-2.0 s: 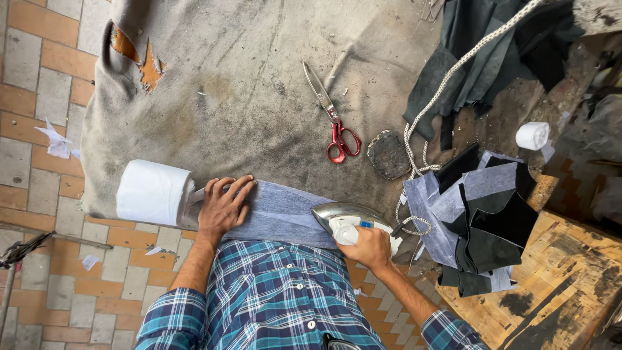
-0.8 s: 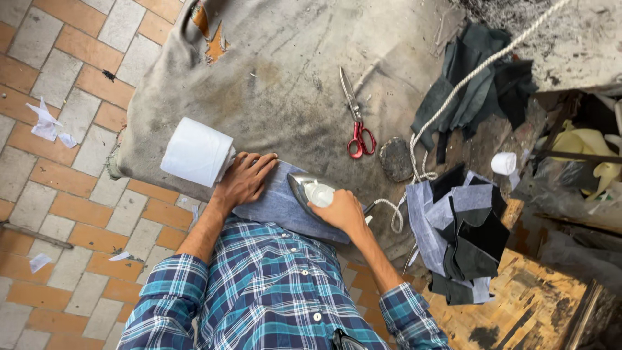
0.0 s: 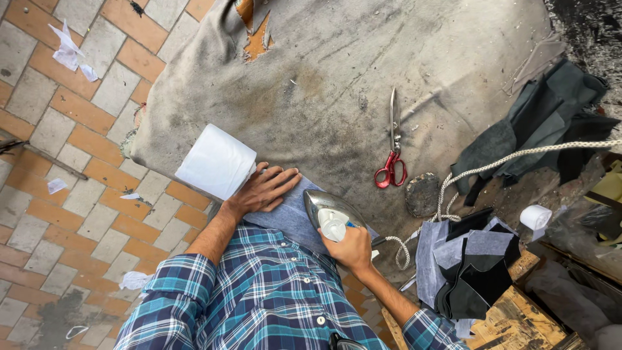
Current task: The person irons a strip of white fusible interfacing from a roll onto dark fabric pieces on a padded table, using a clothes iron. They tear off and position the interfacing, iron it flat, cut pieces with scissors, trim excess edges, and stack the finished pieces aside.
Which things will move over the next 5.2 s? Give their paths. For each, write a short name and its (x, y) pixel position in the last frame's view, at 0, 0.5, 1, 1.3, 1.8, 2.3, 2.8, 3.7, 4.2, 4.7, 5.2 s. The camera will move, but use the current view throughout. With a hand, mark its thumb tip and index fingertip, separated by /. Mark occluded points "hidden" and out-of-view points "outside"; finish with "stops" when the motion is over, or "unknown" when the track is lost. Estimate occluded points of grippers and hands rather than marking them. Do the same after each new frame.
white clothes iron: (331, 219) (333, 211) (327, 223) (311, 220) (307, 223) (306, 220) (310, 230) (307, 231) (310, 233) (352, 227) (351, 233)
dark fabric piece backed with white interfacing: (294, 212) (294, 206) (299, 204) (288, 206) (284, 209) (285, 206) (310, 203) (313, 207) (318, 203) (313, 215) (310, 219)
left hand: (281, 198)/(298, 176) (281, 185)/(296, 163) (282, 186)/(301, 165) (280, 192)/(301, 172) (277, 200)/(297, 180) (275, 194)/(296, 176) (279, 188)/(302, 171) (273, 187)/(296, 173) (274, 174)/(294, 163) (311, 207)/(329, 187) (304, 212)/(321, 189)
right hand: (319, 231)/(329, 231) (328, 227)/(338, 221) (327, 215)/(331, 231) (307, 216)/(308, 231) (302, 222)/(302, 230) (302, 219)/(302, 232) (307, 246)/(311, 240) (300, 244)/(304, 245) (308, 263)/(311, 255) (352, 243)/(361, 239) (349, 246)/(352, 244)

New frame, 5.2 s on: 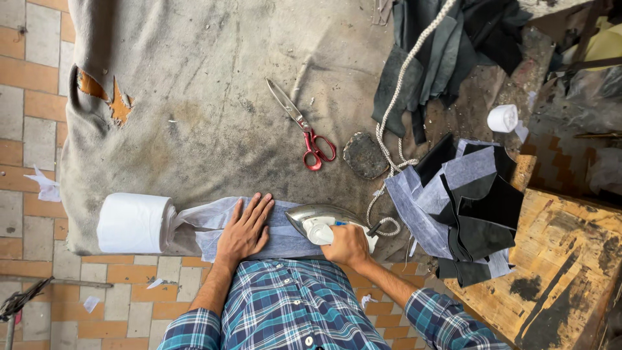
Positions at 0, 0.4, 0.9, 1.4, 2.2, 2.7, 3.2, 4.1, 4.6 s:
white clothes iron: (325, 226) (324, 222) (348, 214) (383, 165) (386, 177) stops
red-handled scissors: (304, 127) (304, 127) (304, 127) (304, 127) (304, 137) (290, 222) (256, 274) (239, 270) (239, 266)
left hand: (267, 227)/(270, 199) (264, 224)/(269, 197) (262, 220)/(269, 192) (221, 237)/(221, 217) (233, 219)/(231, 205) (228, 225)/(230, 214) (225, 228)/(230, 215) (226, 230)/(224, 223) (226, 233)/(226, 226)
right hand: (324, 238)/(328, 235) (321, 234)/(327, 231) (352, 221)/(359, 214) (385, 146)/(408, 140) (298, 161)/(314, 152) (293, 235)/(298, 246) (274, 291)/(267, 305) (247, 295)/(227, 295) (240, 289)/(223, 290)

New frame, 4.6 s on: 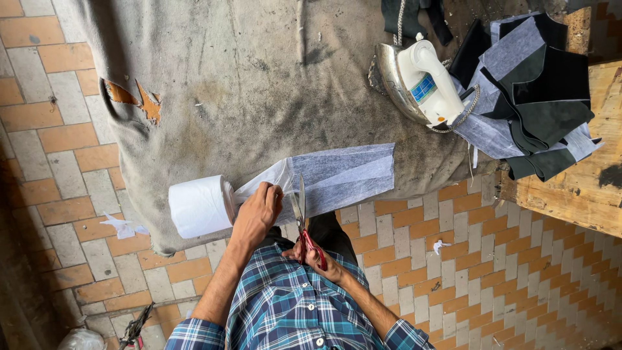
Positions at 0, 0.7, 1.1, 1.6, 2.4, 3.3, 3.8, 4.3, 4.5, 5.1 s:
red-handled scissors: (302, 227) (300, 216) (304, 208) (310, 202) (317, 188) (286, 120) (277, 122) (352, 127) (374, 147) (414, 146)
dark fabric piece backed with white interfacing: (331, 181) (329, 181) (329, 179) (327, 178) (329, 171) (320, 183) (320, 181) (326, 176) (323, 177) (406, 232)
left hand: (280, 200)/(277, 193) (277, 197)/(273, 192) (276, 194)/(273, 189) (268, 190)/(263, 188) (243, 177)/(235, 178) (275, 155)/(266, 150) (261, 182)/(259, 176) (302, 162)/(283, 151) (292, 158)/(286, 151) (381, 250)/(380, 240)
right hand: (311, 248)/(296, 255) (308, 233)/(304, 250) (310, 224)/(312, 242) (319, 211)/(327, 234) (327, 184)/(339, 204) (286, 155)/(309, 147) (277, 155)/(298, 143) (350, 154)/(364, 159) (369, 177)/(378, 183) (408, 172)/(413, 178)

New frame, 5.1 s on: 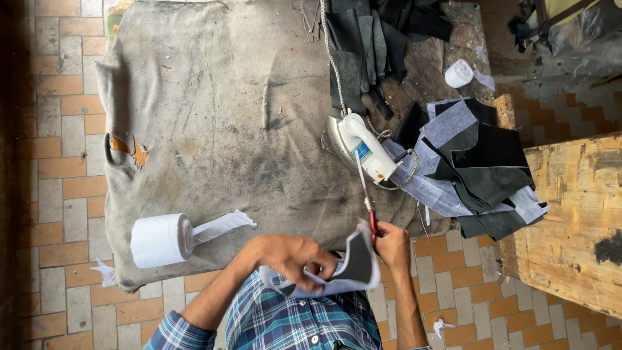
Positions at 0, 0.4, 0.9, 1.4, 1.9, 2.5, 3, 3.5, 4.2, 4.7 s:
red-handled scissors: (368, 204) (376, 203) (347, 205) (340, 214) (342, 232) (321, 237) (318, 240) (315, 240) stops
dark fabric piece backed with white interfacing: (335, 275) (308, 146) (258, 156) (258, 158) (257, 159) (250, 165) (252, 169) stops
left hand: (314, 293)/(316, 284) (304, 163)/(318, 155) (242, 188)/(251, 173) (277, 194)/(274, 177) (297, 213)/(298, 202) (285, 225)/(283, 206) (288, 226)/(288, 216) (290, 230)/(289, 221) stops
right hand: (363, 228)/(370, 234) (365, 223)/(373, 235) (341, 228)/(352, 239) (335, 236)/(348, 247) (343, 251)/(353, 262) (334, 246)/(337, 263) (324, 253)/(329, 264) (315, 253)/(320, 261) (313, 253)/(324, 266) (309, 248)/(321, 265)

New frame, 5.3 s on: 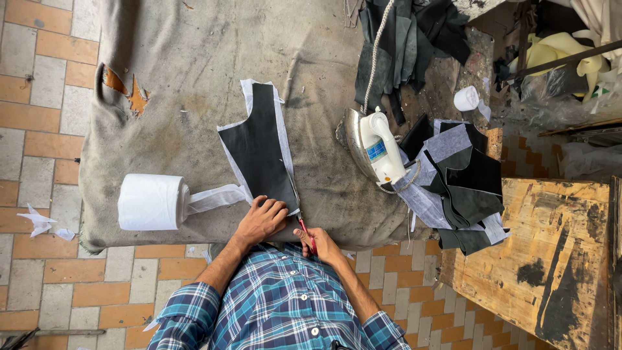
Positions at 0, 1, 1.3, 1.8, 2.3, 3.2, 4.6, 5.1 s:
dark fabric piece backed with white interfacing: (259, 151) (262, 161) (262, 161) (263, 165) (265, 169) (265, 167) (267, 183) (269, 194)
left hand: (287, 218)/(287, 208) (286, 231)/(288, 219) (288, 231)/(289, 219) (285, 234)/(287, 223) (283, 238)/(286, 228) (270, 218)/(268, 218) (271, 232)/(269, 233) (273, 238)/(269, 240)
right hand: (295, 227)/(304, 245) (292, 229)/(299, 246) (291, 229)/(299, 248) (290, 228)/(299, 246) (292, 226)/(298, 245) (293, 224)/(297, 242) (293, 227)/(293, 242) (294, 229)/(290, 239)

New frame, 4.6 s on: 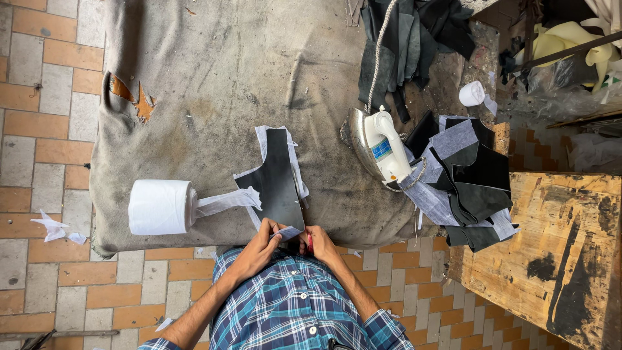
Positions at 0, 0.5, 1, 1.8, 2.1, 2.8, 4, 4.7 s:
red-handled scissors: (304, 224) (304, 220) (303, 215) (302, 210) (302, 212) (300, 203) (301, 200) (381, 303)
dark fabric piece backed with white interfacing: (273, 185) (275, 196) (276, 197) (276, 204) (276, 205) (274, 191) (276, 194) (291, 181)
left hand: (278, 233)/(276, 234) (280, 239)/(277, 241) (281, 240)/(277, 240) (288, 245)/(283, 246) (284, 241)/(280, 238) (282, 228)/(289, 202) (278, 224)/(283, 208) (274, 210)/(297, 186)
right hand: (300, 228)/(300, 242) (301, 230)/(297, 239) (303, 226)/(308, 236) (305, 226)/(310, 237) (303, 224)/(311, 241) (299, 217)/(305, 234) (298, 209)/(305, 228) (383, 294)/(374, 306)

